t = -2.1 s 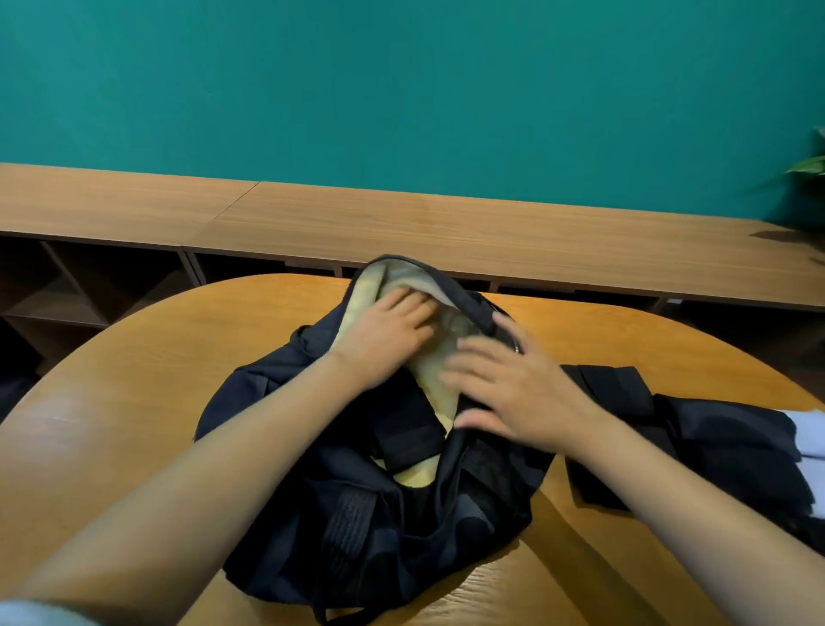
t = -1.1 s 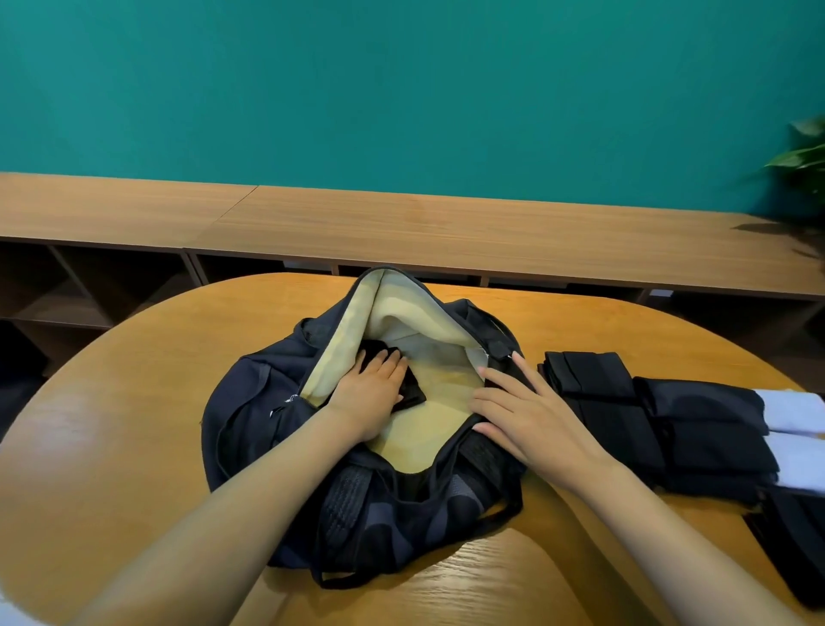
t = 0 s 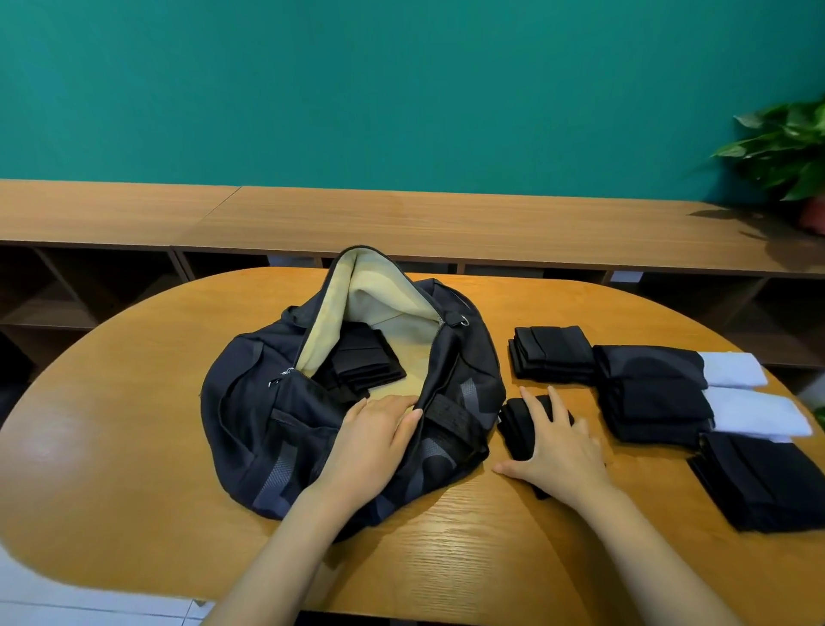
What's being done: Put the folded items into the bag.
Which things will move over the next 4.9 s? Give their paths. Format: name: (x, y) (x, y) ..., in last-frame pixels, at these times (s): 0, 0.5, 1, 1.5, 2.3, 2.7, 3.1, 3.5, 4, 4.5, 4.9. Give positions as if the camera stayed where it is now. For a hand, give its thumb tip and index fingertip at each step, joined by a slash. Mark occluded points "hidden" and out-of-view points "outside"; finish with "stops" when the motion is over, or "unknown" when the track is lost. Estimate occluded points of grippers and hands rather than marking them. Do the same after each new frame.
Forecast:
black duffel bag with yellow lining: (355, 394) (352, 399) (350, 406) (355, 402) (354, 395) (365, 405) (402, 399) (397, 391) (394, 408) (402, 404) (401, 405)
folded black cloth: (538, 432) (527, 424) (421, 306) (414, 326) (418, 361) stops
left hand: (416, 406)/(424, 398) (391, 299)/(402, 286) (380, 262)/(412, 261) (394, 252)/(423, 257) (332, 347)/(333, 328) (348, 416)/(331, 365) (379, 396)/(376, 356) (321, 412)/(296, 442) (379, 396)/(358, 295) (378, 389)/(361, 310) (359, 394)/(353, 314)
right hand: (488, 462)/(524, 385) (514, 452)/(529, 378) (399, 347)/(421, 271) (381, 340)/(398, 300) (384, 416)/(391, 401) (401, 458)/(428, 472) (416, 470)/(431, 485) (433, 460)/(426, 449) (377, 347)/(382, 279) (413, 393)/(426, 301) (418, 389)/(434, 299)

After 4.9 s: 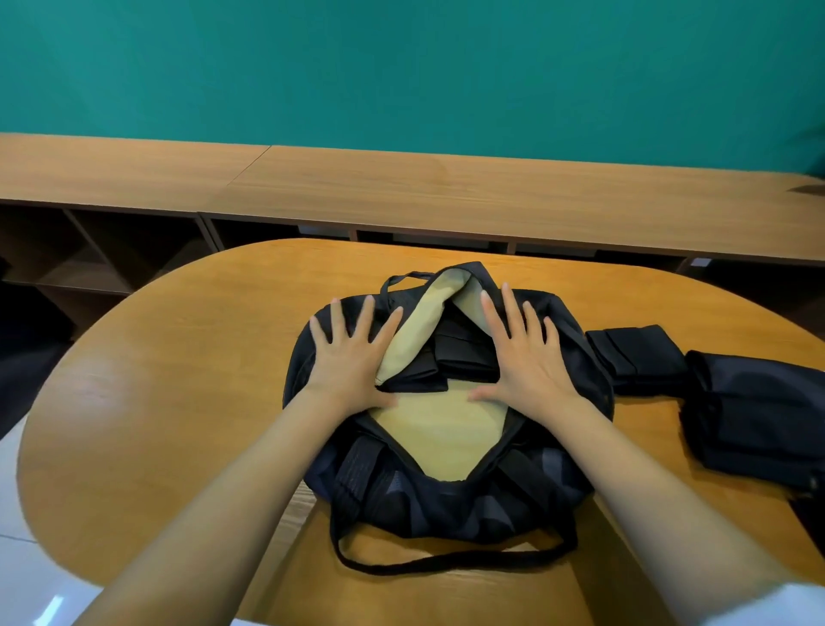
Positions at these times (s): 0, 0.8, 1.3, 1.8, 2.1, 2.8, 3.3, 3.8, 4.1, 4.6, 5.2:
black duffel bag with yellow lining: (446, 408) (445, 421) (445, 425) (441, 424) (441, 424) (441, 424) (441, 424) (467, 445) (465, 450) (462, 434) (463, 434)
folded black cloth: (638, 359) (638, 359) (635, 360) (640, 383) (649, 459) (645, 494) (678, 475) (484, 385) (421, 435) (435, 440) (428, 462)
left hand: (399, 392)/(396, 303) (388, 489)/(390, 476) (368, 472)/(378, 474) (360, 467)/(369, 467) (359, 468)/(368, 468) (359, 470)/(368, 468) (371, 476)/(377, 470) (459, 509)/(396, 503) (429, 541)/(389, 470) (483, 438)/(494, 418) (456, 468)/(463, 438)
right hand: (465, 390)/(492, 291) (506, 497)/(503, 469) (617, 381)/(625, 344) (608, 383)/(613, 369) (620, 472)/(643, 451) (599, 519)/(642, 450) (660, 515)/(704, 441) (471, 421)/(482, 359) (372, 459)/(427, 389) (508, 500)/(501, 451) (510, 495)/(510, 460)

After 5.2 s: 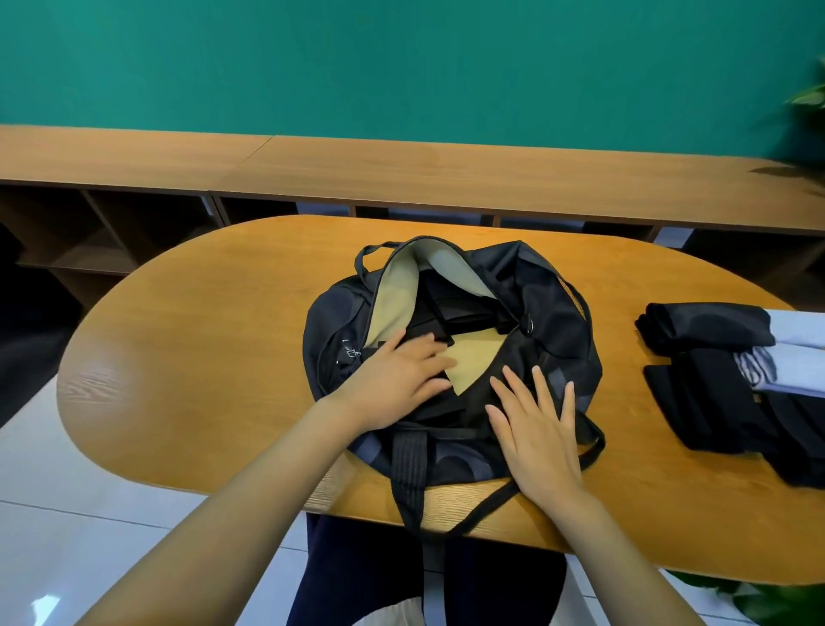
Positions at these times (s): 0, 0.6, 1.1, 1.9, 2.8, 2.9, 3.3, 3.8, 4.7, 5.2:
black duffel bag with yellow lining: (451, 361) (450, 354) (448, 362) (448, 359) (449, 359) (450, 359) (500, 341) (506, 334) (492, 333) (492, 333)
folded black cloth: (420, 376) (408, 365) (417, 386) (424, 388) (408, 380) (413, 378) (477, 340) stops
folded black cloth: (705, 400) (705, 400) (705, 400) (705, 400) (705, 400) (705, 400) (705, 400) (705, 400) (678, 403) (665, 394)
left hand: (445, 380)/(451, 361) (363, 320)/(394, 297) (425, 383)/(441, 356) (425, 384)/(462, 380) (432, 405)/(431, 384) (438, 396)/(436, 375) (492, 360)/(490, 343) (491, 345)/(482, 341) (461, 342)/(464, 341) (458, 341)/(463, 342)
right hand: (490, 401)/(493, 385) (401, 408)/(383, 370) (458, 418)/(463, 426) (456, 465)/(456, 430) (484, 413)/(515, 409) (489, 411)/(524, 410) (535, 400)/(567, 405) (539, 400)/(562, 400) (642, 426)/(655, 375) (625, 411)/(666, 371)

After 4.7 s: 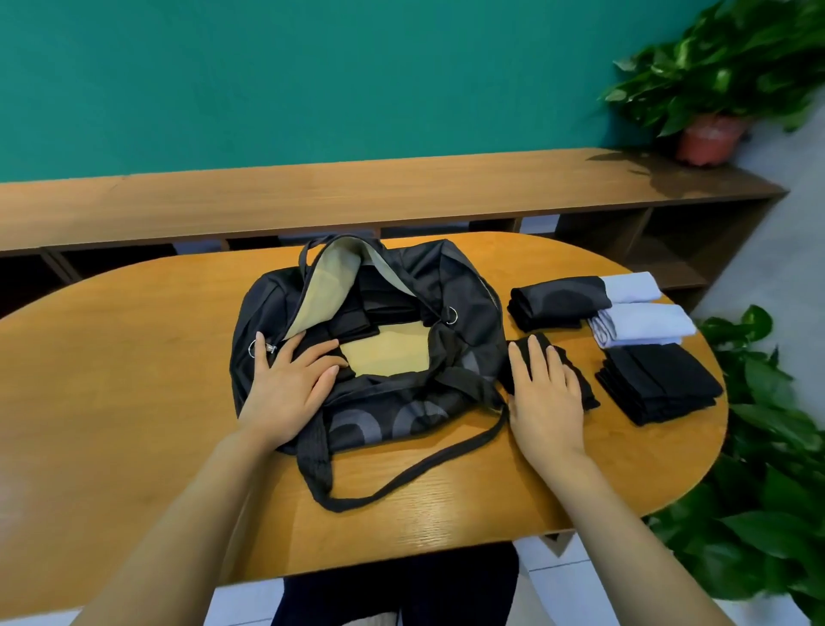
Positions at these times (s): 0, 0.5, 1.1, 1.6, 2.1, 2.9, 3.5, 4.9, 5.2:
black duffel bag with yellow lining: (369, 346) (369, 346) (369, 346) (369, 346) (369, 346) (369, 346) (360, 346) (333, 352) (333, 352)
folded black cloth: (659, 382) (659, 382) (665, 377) (640, 395) (628, 399) (379, 320) (356, 343) (304, 367) (292, 349)
folded black cloth: (548, 374) (538, 369) (544, 361) (544, 361) (544, 361) (544, 361) (544, 361) (533, 361) (537, 355)
left hand: (333, 363)/(346, 360) (332, 363)/(344, 361) (334, 363)/(346, 358) (334, 364)/(346, 358) (334, 365)/(347, 358) (341, 377)/(352, 362) (370, 345)/(380, 332) (354, 364)/(364, 371) (354, 363)/(366, 370)
right hand: (520, 404)/(522, 354) (503, 394)/(530, 349) (584, 356)/(619, 350) (619, 385)/(643, 372) (593, 387)/(673, 374) (370, 313)/(407, 268) (394, 386)/(417, 351) (466, 364)/(503, 319) (540, 352)/(565, 312)

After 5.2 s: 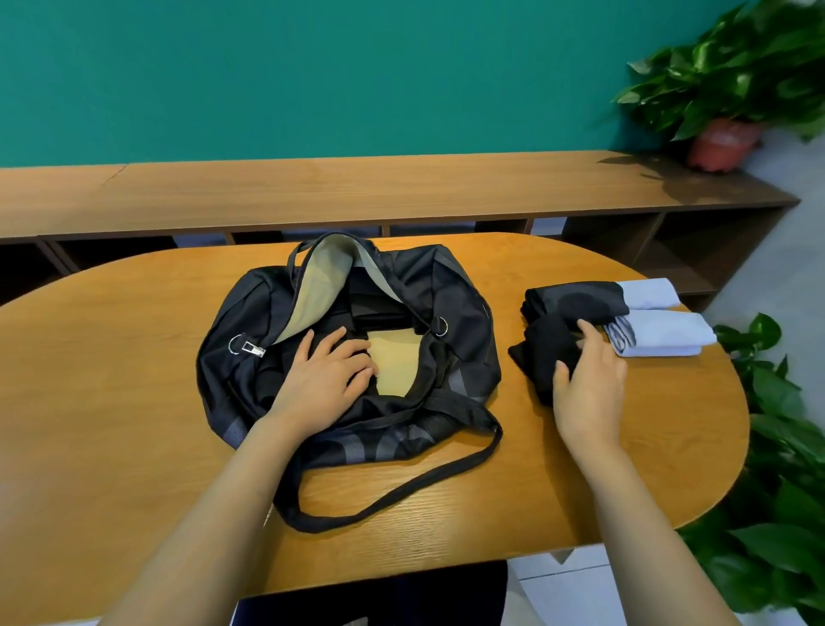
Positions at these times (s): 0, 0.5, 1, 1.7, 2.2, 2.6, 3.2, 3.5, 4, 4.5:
folded black cloth: (550, 360) (544, 379) (491, 379) (433, 381) (394, 350) (392, 346) (377, 351) (374, 354) (355, 355) (365, 356)
left hand: (369, 366)/(378, 373) (372, 363)/(380, 364) (464, 351)/(486, 346) (381, 335)/(442, 353) (354, 384)/(356, 351) (415, 338)/(426, 312) (403, 353)/(410, 352) (417, 350)/(422, 356) (390, 351)/(397, 361) (379, 331)/(395, 332)
right hand: (560, 359)/(587, 318) (535, 391)/(566, 376) (493, 397)/(496, 363) (409, 418)/(432, 330) (366, 363)/(375, 312) (445, 353)/(437, 335) (455, 375)/(458, 367) (433, 369)/(433, 359) (415, 391)/(415, 367) (561, 323)/(551, 296)

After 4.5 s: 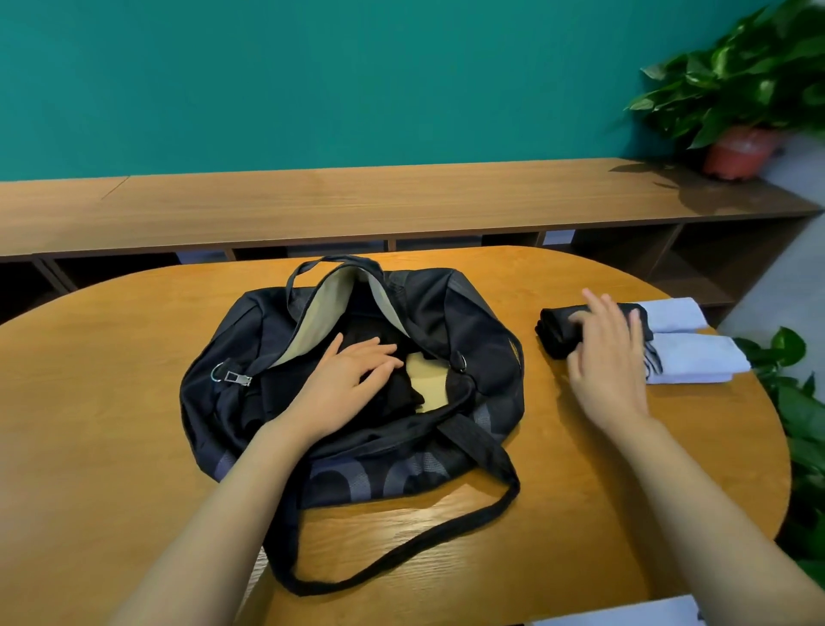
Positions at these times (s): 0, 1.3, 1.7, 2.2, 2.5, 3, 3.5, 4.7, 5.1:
black duffel bag with yellow lining: (353, 385) (353, 385) (353, 385) (353, 385) (350, 390) (352, 388) (354, 391) (370, 379) (356, 379)
folded black cloth: (371, 385) (342, 372) stops
folded black cloth with gray pattern: (590, 329) (561, 342) (402, 346) (408, 369) (397, 376) (417, 383) (412, 377) (384, 334) (384, 334)
left hand: (387, 360)/(404, 359) (380, 370)/(395, 365) (388, 397)/(397, 386) (388, 395)/(400, 384) (394, 357)/(400, 334) (447, 371)/(463, 354) (456, 387)/(460, 383) (380, 285)/(351, 297) (458, 363)/(432, 303)
right hand: (581, 349)/(570, 321) (549, 374)/(580, 305) (387, 352)/(400, 323) (408, 400)/(435, 328) (473, 362)/(463, 339) (488, 393)/(454, 358) (472, 409)/(466, 385) (476, 285)/(494, 309) (458, 394)/(460, 393)

